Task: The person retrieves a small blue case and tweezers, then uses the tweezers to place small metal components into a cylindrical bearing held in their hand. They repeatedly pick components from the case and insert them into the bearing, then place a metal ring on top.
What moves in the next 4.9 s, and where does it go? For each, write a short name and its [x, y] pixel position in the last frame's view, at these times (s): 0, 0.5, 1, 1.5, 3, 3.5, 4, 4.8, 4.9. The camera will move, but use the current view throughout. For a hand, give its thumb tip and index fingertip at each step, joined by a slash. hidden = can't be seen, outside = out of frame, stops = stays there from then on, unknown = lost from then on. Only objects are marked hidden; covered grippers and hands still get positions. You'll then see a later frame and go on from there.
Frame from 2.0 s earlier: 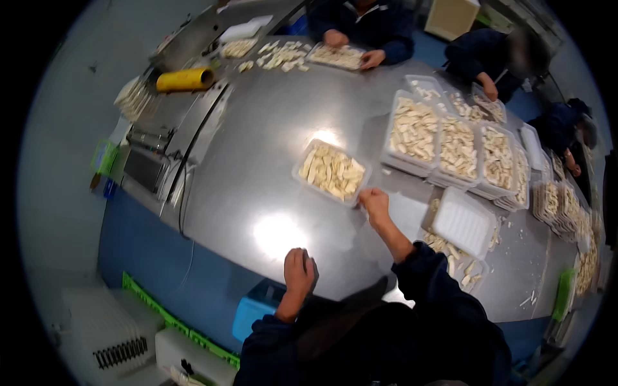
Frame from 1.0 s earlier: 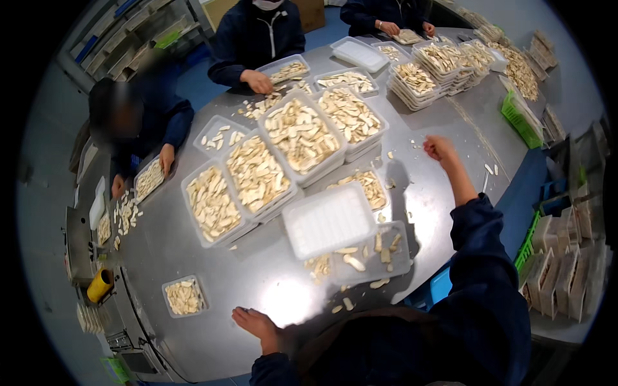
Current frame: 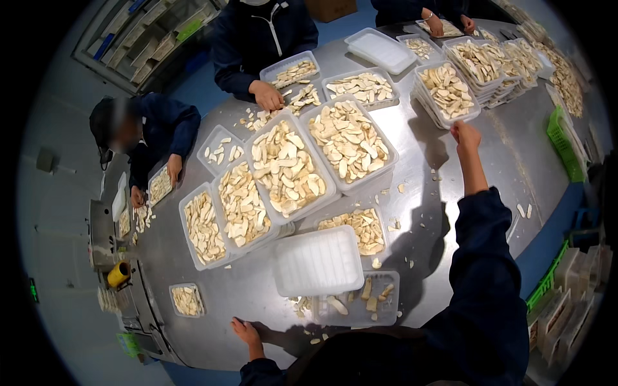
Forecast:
clear plastic tray stack of pale slices: [446, 92] [389, 208] [182, 305] stops
left hand: [245, 323]/[233, 317] [260, 312]/[245, 311] [240, 348]/[236, 344] [228, 362]/[227, 359] [236, 384]/[237, 385] [212, 385]/[214, 385] outside [178, 385]/[181, 385] [168, 377]/[171, 378]
right hand: [454, 122]/[455, 125] [458, 210]/[452, 206] [220, 296]/[221, 299] [213, 296]/[217, 299] [238, 336]/[240, 331] [188, 310]/[192, 313] [153, 359]/[154, 358] [142, 370]/[142, 369] [135, 363]/[135, 361]

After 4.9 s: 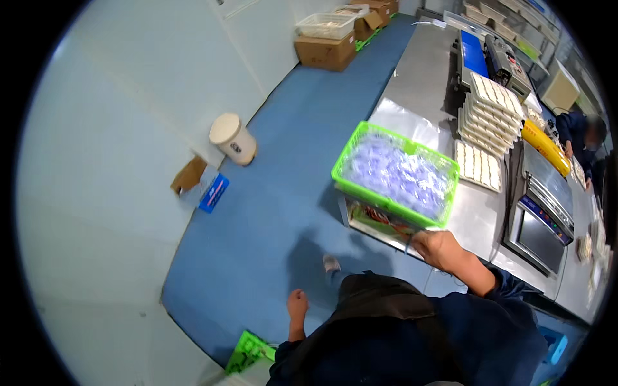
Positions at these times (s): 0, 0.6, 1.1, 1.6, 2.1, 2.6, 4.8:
cylindrical metal bearing: hidden hidden hidden [504, 47] [504, 47] [471, 23] [259, 275]
left hand: [302, 292]/[303, 296] [225, 209]/[223, 210] [298, 82]/[298, 85] [329, 66]/[327, 67] [378, 39]/[378, 41] [428, 33]/[429, 37] [337, 249]/[335, 249]
right hand: [418, 247]/[419, 242] [356, 114]/[378, 109] [431, 93]/[435, 97] [458, 53]/[465, 56] [508, 58]/[517, 60] [477, 25]/[477, 34] [263, 282]/[263, 275]

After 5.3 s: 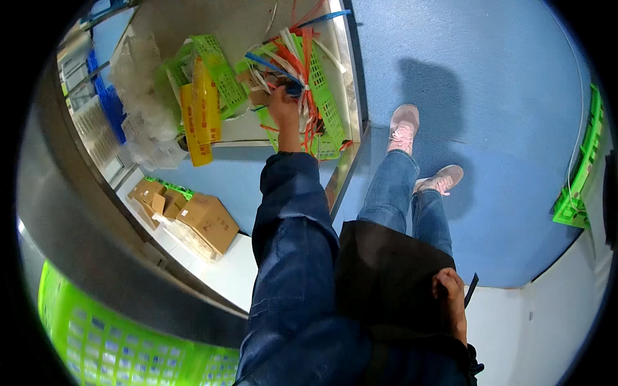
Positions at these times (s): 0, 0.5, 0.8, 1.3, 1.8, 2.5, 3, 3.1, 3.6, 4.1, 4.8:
cylindrical metal bearing: [441, 289] [446, 285] [449, 291] [446, 289] [444, 284] [446, 279] [449, 276] [449, 274] [476, 258] [511, 231] hidden
small blue plastic case: hidden hidden hidden hidden hidden hidden [309, 97] [312, 99] [283, 82] [487, 195] [496, 233]
bundle of red, white and blue ties: [295, 72] [302, 88] [296, 92] [292, 95] [293, 91] [286, 91] [301, 131] [301, 131] [301, 131] [301, 131] [282, 104]
left hand: [296, 88]/[293, 84] [321, 124]/[308, 123] [307, 104]/[300, 102] [332, 104]/[332, 97] [334, 113]/[334, 106] [315, 91]/[318, 85] [301, 108]/[301, 90] [309, 110]/[305, 89] [289, 86]/[272, 79] [487, 183]/[486, 147] [329, 122]/[302, 102]
right hand: [444, 275]/[439, 279] [450, 268]/[444, 272] [451, 274]/[447, 278] [447, 273]/[443, 277] [445, 268]/[441, 272] [449, 264]/[445, 270] [452, 259]/[448, 265] [452, 259]/[447, 265] [450, 253]/[448, 258] [495, 235]/[499, 215] [490, 252]/[495, 234]

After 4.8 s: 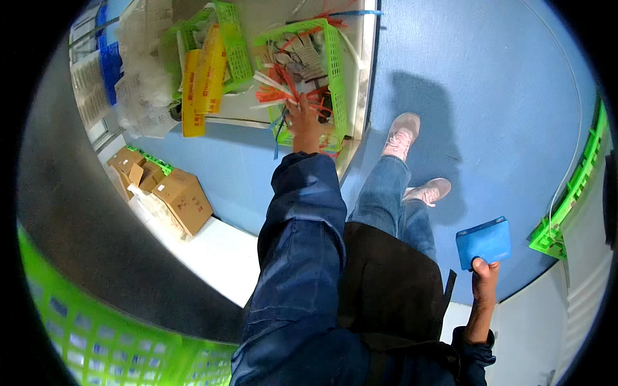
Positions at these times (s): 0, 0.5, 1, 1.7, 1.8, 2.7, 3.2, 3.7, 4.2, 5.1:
small blue plastic case: [484, 243] [485, 238] [477, 240] [478, 235] [478, 233] [537, 289] hidden hidden hidden hidden
bundle of red, white and blue ties: [285, 92] [279, 92] [295, 119] [295, 119] [295, 119] [295, 119] hidden hidden hidden hidden
left hand: [327, 118]/[303, 94] [291, 105]/[280, 94] [337, 119]/[335, 127] [327, 121]/[323, 121] [326, 123]/[321, 124] [416, 185]/[423, 188] unknown
right hand: [478, 261]/[482, 245] [479, 254]/[481, 247] [471, 260]/[475, 256] [473, 252]/[475, 245] [472, 250]/[474, 245] [524, 315]/[517, 320] unknown

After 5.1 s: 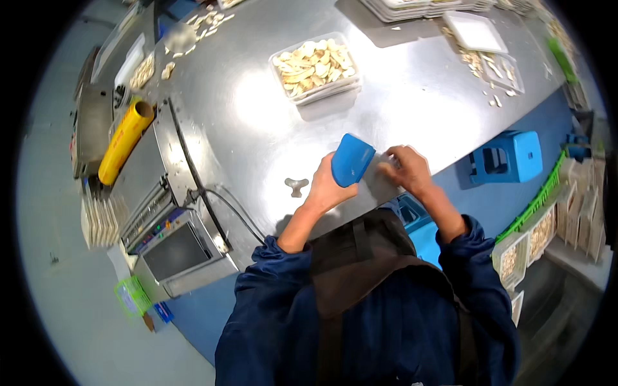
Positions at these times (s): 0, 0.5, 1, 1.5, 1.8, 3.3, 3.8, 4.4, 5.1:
cylindrical metal bearing: [389, 162] [413, 130] stops
small blue plastic case: [351, 160] [359, 163] [348, 160] [352, 182] [353, 182] [365, 172] stops
left hand: [356, 185]/[341, 155] [355, 182]/[345, 146] [311, 179]/[337, 145] [328, 196]/[355, 167] [333, 197]/[364, 177] [314, 213]/[315, 201] [343, 275]/[348, 278] [321, 267]/[326, 270] [326, 273]/[328, 278]
right hand: [381, 166]/[390, 156] [381, 171]/[361, 140] [362, 177]/[354, 144] [372, 202]/[376, 197] [371, 202]/[371, 197] [433, 170]/[435, 173] [436, 216]/[441, 220] [425, 211]/[429, 213] [420, 212]/[424, 211]

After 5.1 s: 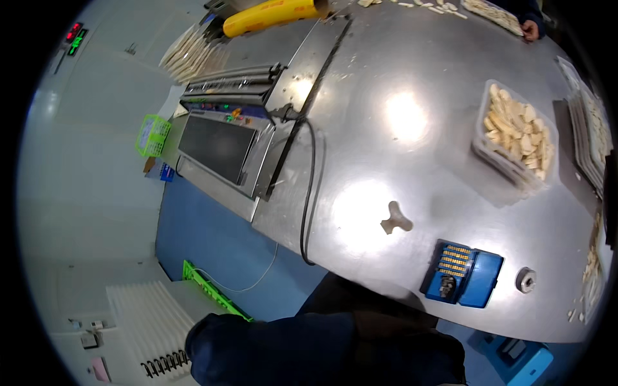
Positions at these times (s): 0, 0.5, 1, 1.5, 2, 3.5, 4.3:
metal tweezers: hidden hidden hidden [507, 311] [493, 292] [467, 264] [463, 263]
left hand: [314, 296]/[311, 301] [252, 131]/[249, 126] [310, 235]/[321, 230] [413, 253]/[416, 253] [431, 250]/[429, 253] [416, 325]/[421, 320] [413, 324]/[420, 319]
right hand: [433, 332]/[436, 335] [430, 340]/[434, 339] [419, 352]/[427, 340] [491, 312]/[491, 309] [484, 295]/[483, 297] [455, 278]/[457, 287] [460, 276]/[460, 287]

